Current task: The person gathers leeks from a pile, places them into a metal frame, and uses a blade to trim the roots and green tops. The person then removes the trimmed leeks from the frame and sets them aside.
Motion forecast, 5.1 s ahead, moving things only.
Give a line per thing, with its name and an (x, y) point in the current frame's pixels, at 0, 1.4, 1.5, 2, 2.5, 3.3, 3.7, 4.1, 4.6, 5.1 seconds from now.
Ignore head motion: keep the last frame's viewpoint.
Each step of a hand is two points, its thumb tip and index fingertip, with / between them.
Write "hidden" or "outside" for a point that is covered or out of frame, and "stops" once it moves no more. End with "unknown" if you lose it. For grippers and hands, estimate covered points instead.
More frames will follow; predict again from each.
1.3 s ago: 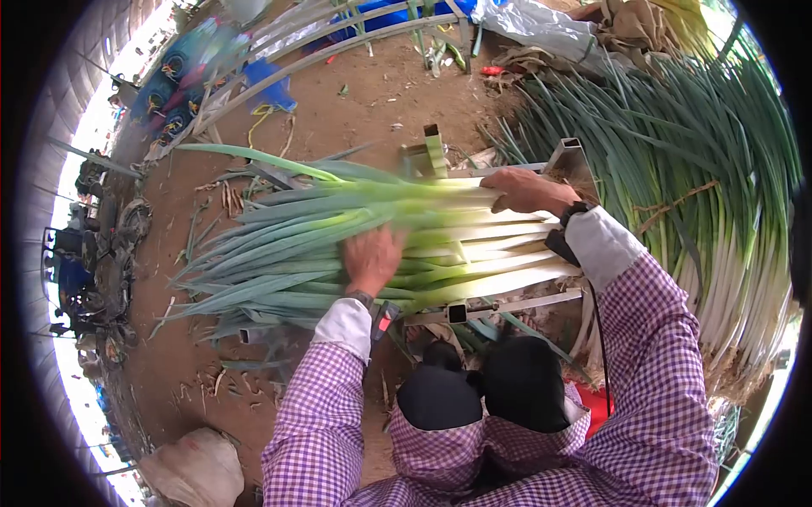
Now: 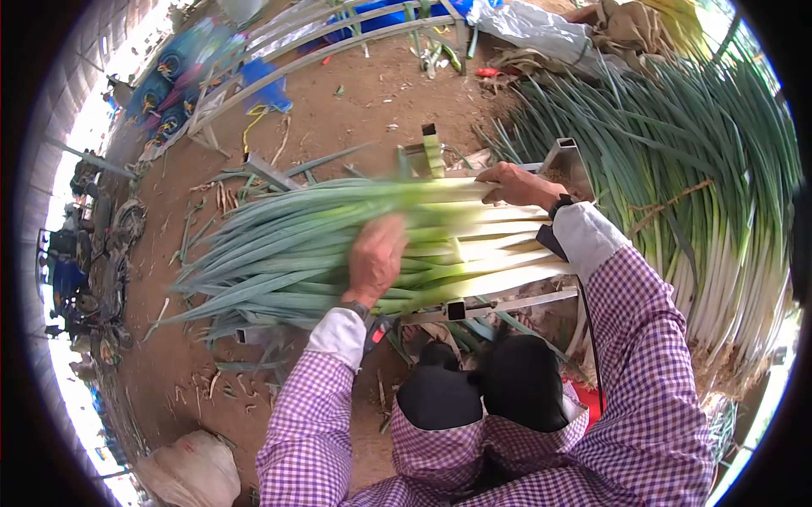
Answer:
small bunch of leeks: (381, 193) (406, 190) (407, 189) stops
small bunch of leeks: hidden hidden hidden hidden hidden (651, 258) (645, 252) (634, 241) (597, 252) (619, 251)
left hand: (404, 240)/(401, 226) (391, 208)/(379, 189) (389, 208)/(376, 187) (400, 214)/(390, 191) stops
right hand: (486, 199)/(476, 183) (502, 206)/(507, 179) (502, 209)/(507, 183) (524, 226)/(535, 192) (672, 312)/(676, 309) (646, 331)/(668, 319) (656, 317)/(660, 311) (639, 317)/(648, 308) (619, 322)/(628, 310) (639, 331)/(640, 326)

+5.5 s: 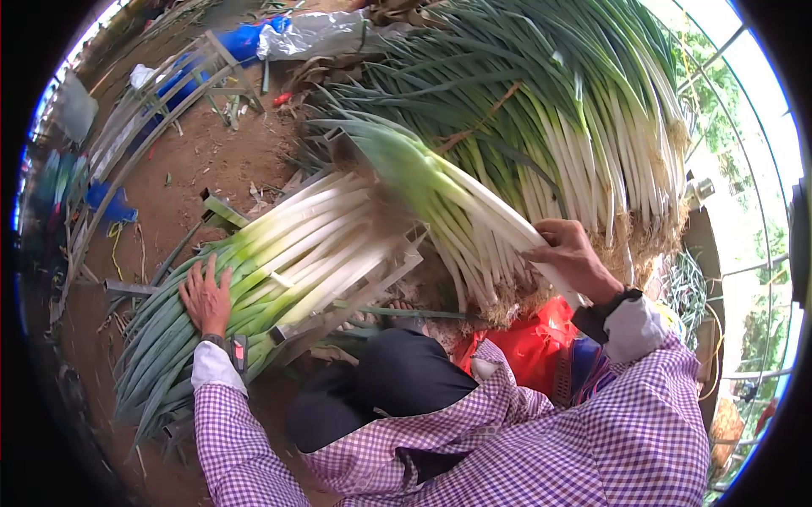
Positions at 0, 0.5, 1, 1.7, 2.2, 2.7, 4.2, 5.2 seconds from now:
small bunch of leeks: (441, 175) (408, 57) (89, 154) (174, 282) (199, 262) (198, 264) (169, 271) (173, 264)
right hand: (528, 254)/(526, 242) (581, 214)/(573, 172) (239, 195)/(222, 134) (242, 237)/(232, 230) (281, 198)/(277, 194) (303, 186)/(298, 184) (253, 191)/(238, 187) (272, 174)/(254, 164)

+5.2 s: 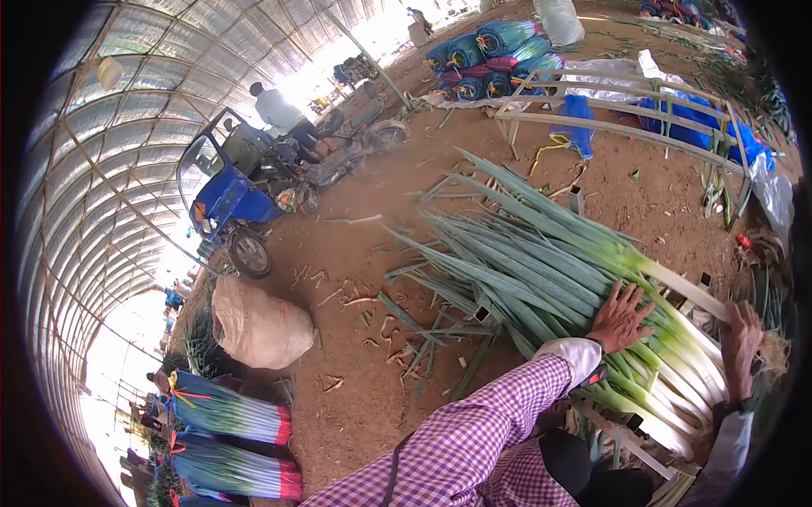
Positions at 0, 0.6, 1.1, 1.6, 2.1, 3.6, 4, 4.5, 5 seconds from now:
small bunch of leeks: (628, 260) (630, 277) (648, 290) (649, 291) (653, 297) (667, 304) stops
right hand: (730, 327)/(736, 309) (707, 346)/(714, 330) (705, 350)/(711, 343) (715, 350)/(719, 341) (720, 358)/(724, 351) (708, 402)/(717, 393) outside/(686, 501) unknown

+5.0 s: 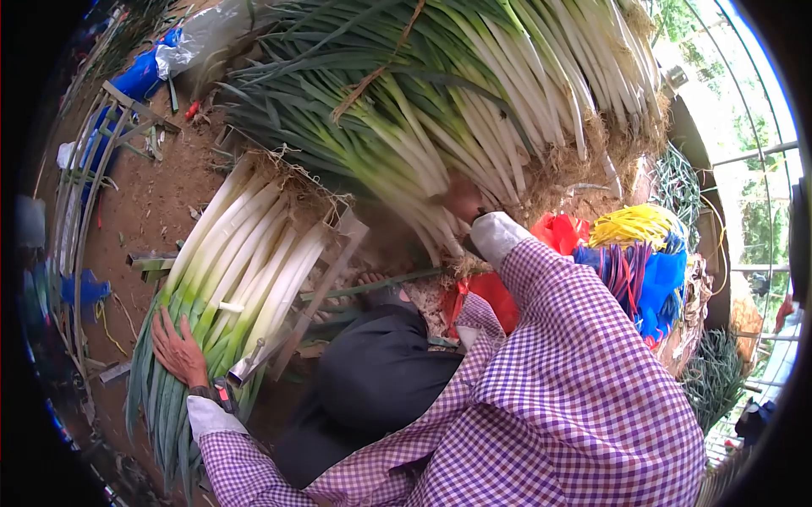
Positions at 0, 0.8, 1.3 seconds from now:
small bunch of leeks: (400, 133) (377, 121) (360, 103)
right hand: (429, 202)/(447, 170) (423, 192)/(433, 152) (437, 178)/(444, 155)

